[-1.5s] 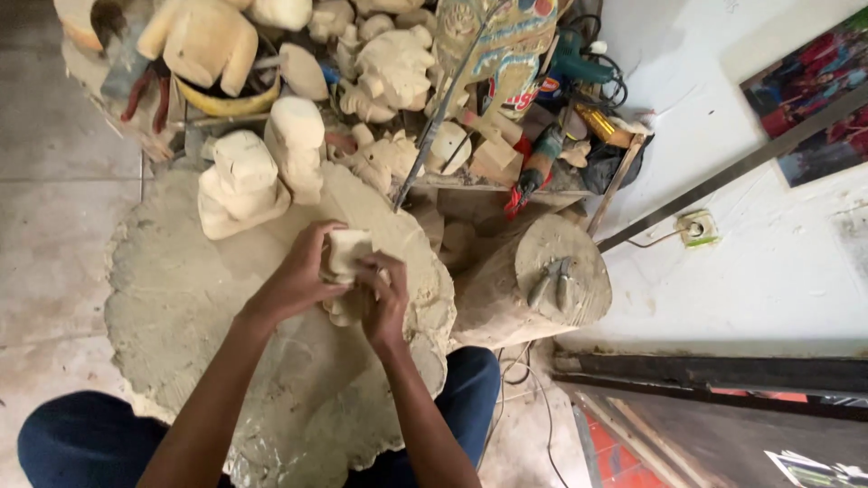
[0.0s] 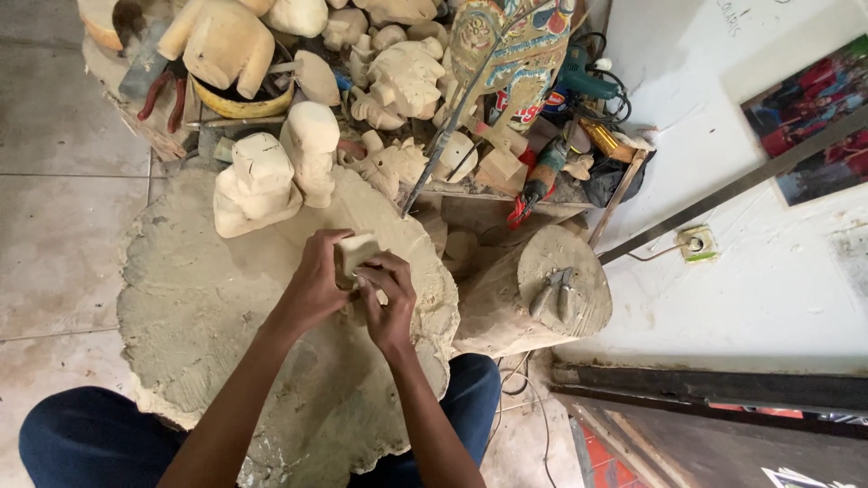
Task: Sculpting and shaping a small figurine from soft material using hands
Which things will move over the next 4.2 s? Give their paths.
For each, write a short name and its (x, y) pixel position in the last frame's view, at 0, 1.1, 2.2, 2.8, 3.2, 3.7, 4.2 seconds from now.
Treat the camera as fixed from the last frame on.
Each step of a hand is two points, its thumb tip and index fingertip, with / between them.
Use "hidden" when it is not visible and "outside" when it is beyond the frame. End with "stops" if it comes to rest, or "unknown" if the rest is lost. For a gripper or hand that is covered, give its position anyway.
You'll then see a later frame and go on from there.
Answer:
small gray sandpaper piece: (366, 268) (372, 264) (404, 255) (383, 260) (386, 256) (374, 261) (370, 264)
left hand: (363, 285)/(351, 234) (365, 296)/(348, 233) (372, 286)/(343, 246) (354, 280)/(360, 231) (361, 286)/(354, 237) (366, 291)/(349, 245) (364, 281)/(356, 252)
right hand: (359, 276)/(357, 270) (371, 265)/(366, 260) (408, 258)/(401, 253) (386, 259)/(387, 254) (387, 257)/(390, 254) (378, 262)/(374, 253) (376, 266)/(369, 259)

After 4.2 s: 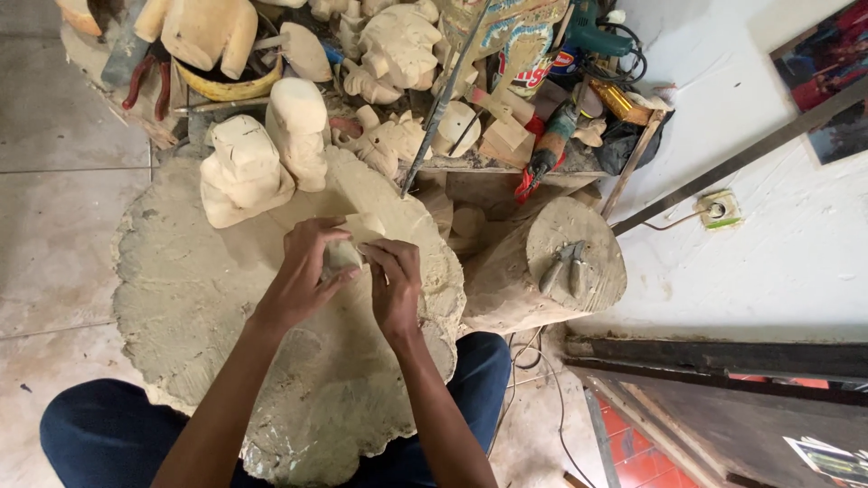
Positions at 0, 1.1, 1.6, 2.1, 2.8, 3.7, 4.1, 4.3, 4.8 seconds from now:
small carved wooden figurine: (349, 247) (330, 252) (352, 232) (348, 240) (363, 254) stops
small gray sandpaper piece: (364, 252) (356, 261) (412, 237) (399, 233) (377, 226) (387, 241) (392, 247) (394, 251) hidden
left hand: (359, 270)/(349, 240) (329, 286)/(289, 245) (359, 259)/(322, 198) (356, 267)/(329, 203) (372, 281)/(351, 211) (374, 281)/(358, 222) stops
right hand: (371, 254)/(363, 247) (358, 260)/(348, 257) (421, 242)/(418, 233) (367, 253)/(355, 250) (386, 233)/(373, 226) (392, 239)/(378, 235) (371, 256)/(360, 249) (395, 253)/(383, 248) (385, 249)/(374, 245)

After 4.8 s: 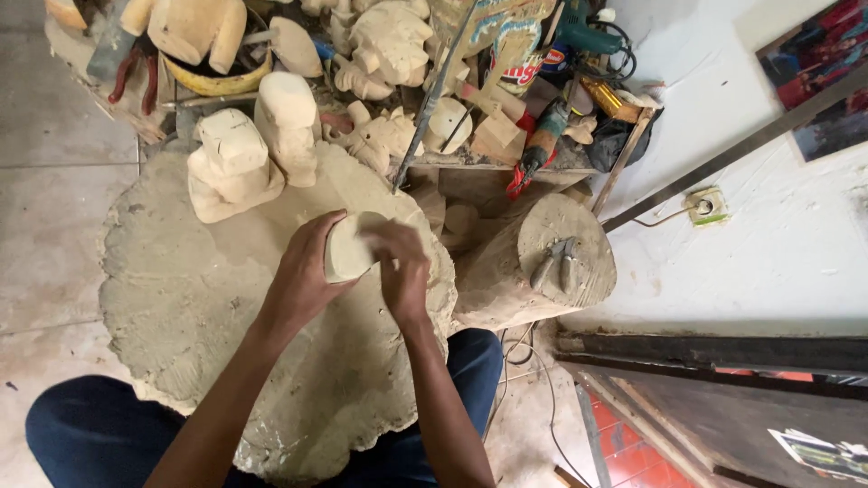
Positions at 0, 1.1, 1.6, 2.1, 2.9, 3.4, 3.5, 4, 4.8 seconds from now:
small carved wooden figurine: (353, 245) (352, 243) (347, 237) (361, 237) (335, 268) (343, 269) (346, 265) (343, 259) (343, 257)
small gray sandpaper piece: hidden hidden (344, 250) (414, 235) (398, 248) (382, 255) (381, 254) (378, 257) (370, 262)
left hand: (361, 276)/(344, 212) (361, 273)/(345, 210) (359, 266)/(340, 206) (360, 269)/(341, 206) (355, 232)/(317, 222) (359, 265)/(341, 214) (368, 284)/(344, 214) (364, 292)/(358, 227) (368, 286)/(359, 227)
right hand: (374, 242)/(363, 238) (372, 245)/(362, 245) (351, 253)/(337, 248) (418, 238)/(410, 234) (405, 249)/(400, 241) (386, 254)/(379, 252) (387, 252)/(378, 251) (380, 259)/(375, 253) (377, 263)/(369, 263)

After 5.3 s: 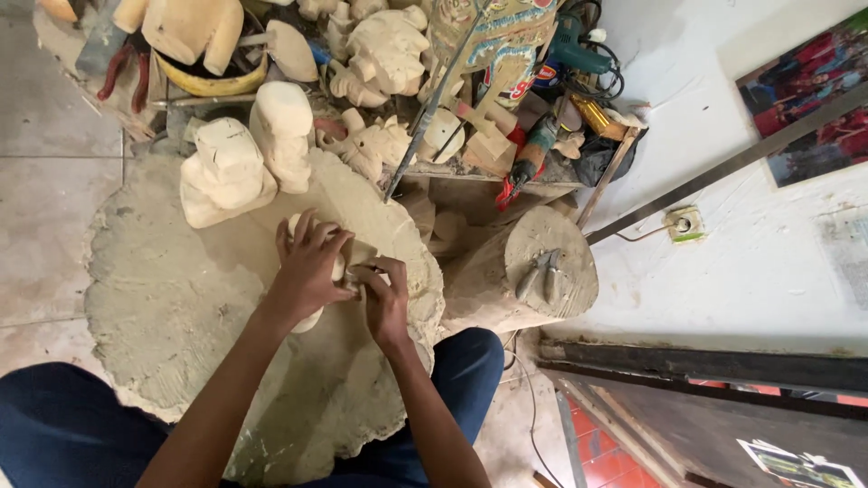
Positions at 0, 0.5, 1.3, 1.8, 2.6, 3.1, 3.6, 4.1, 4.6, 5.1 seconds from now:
small gray sandpaper piece: (354, 275) (353, 276) (365, 263) (367, 262) (359, 264) (359, 263) (367, 262) (355, 266) (353, 267) (342, 268)
left hand: (352, 298)/(350, 236) (352, 296)/(351, 237) (353, 294)/(345, 233) (351, 296)/(343, 233) (348, 291)/(337, 226) (344, 289)/(332, 228) (354, 290)/(341, 225) (343, 288)/(330, 219) stops
right hand: (361, 273)/(354, 270) (359, 276)/(351, 275) (368, 269)/(361, 266) (373, 264)/(366, 262) (364, 265)/(358, 261) (364, 265)/(358, 261) (374, 263)/(369, 257) (360, 265)/(351, 262) (354, 271)/(347, 269) (348, 271)/(341, 274)

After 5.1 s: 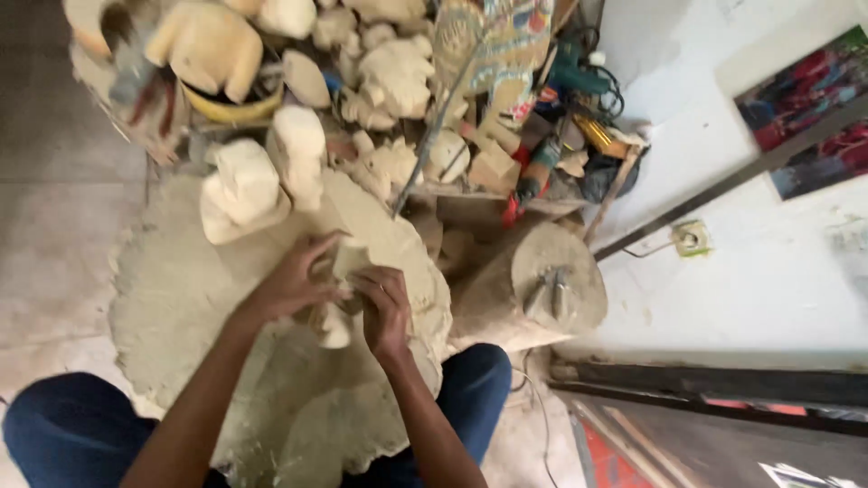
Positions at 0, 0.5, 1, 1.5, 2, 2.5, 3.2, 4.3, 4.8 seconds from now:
small carved wooden figurine: (339, 285) (338, 287) (341, 284) (341, 283) (356, 286) (342, 290) (348, 270) (350, 282) (357, 277)
small gray sandpaper piece: (351, 278) (352, 269) (363, 274) (397, 266) (384, 270) (365, 283) hidden (358, 280) (367, 262)
left hand: (350, 303)/(343, 237) (348, 300)/(341, 231) (351, 299)/(342, 232) (343, 295)/(330, 230) (352, 309)/(339, 223) (330, 328)/(327, 264) (351, 300)/(330, 251) (351, 280)/(367, 264) (364, 289)/(375, 267)
right hand: (357, 281)/(350, 283) (357, 276)/(347, 269) (367, 273)/(358, 273) (399, 269)/(394, 265) (388, 270)/(384, 269) (372, 287)/(364, 285) (386, 270)/(378, 268) (362, 291)/(354, 285) (339, 303)/(380, 244)

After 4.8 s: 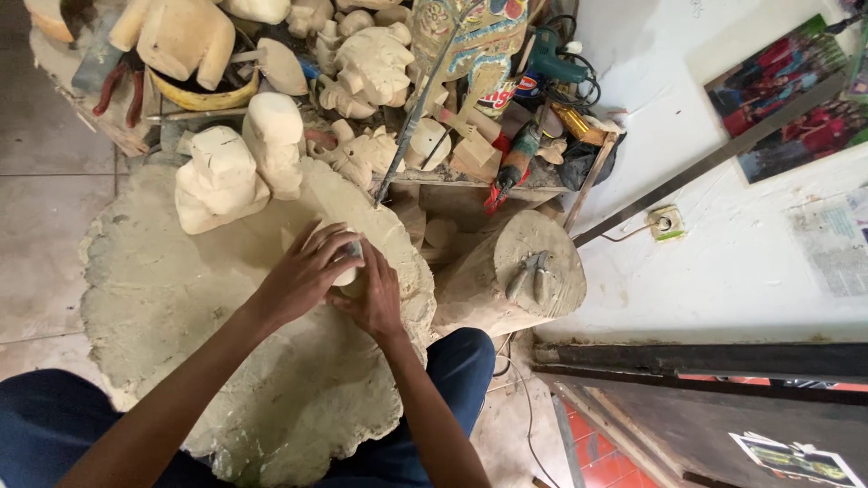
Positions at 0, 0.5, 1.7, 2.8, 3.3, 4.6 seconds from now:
small carved wooden figurine: (342, 268) (332, 264) (333, 248) stops
small gray sandpaper piece: (351, 252) (342, 253) (317, 231) (326, 245) (341, 252) (311, 247)
left hand: (348, 279)/(359, 258) (334, 276)/(334, 247) (317, 249)/(327, 227) (331, 268)/(342, 244) (337, 271)/(355, 248) (315, 270)/(325, 237)
right hand: (324, 295)/(364, 234) (343, 288)/(352, 233) (324, 279)/(364, 235) stops

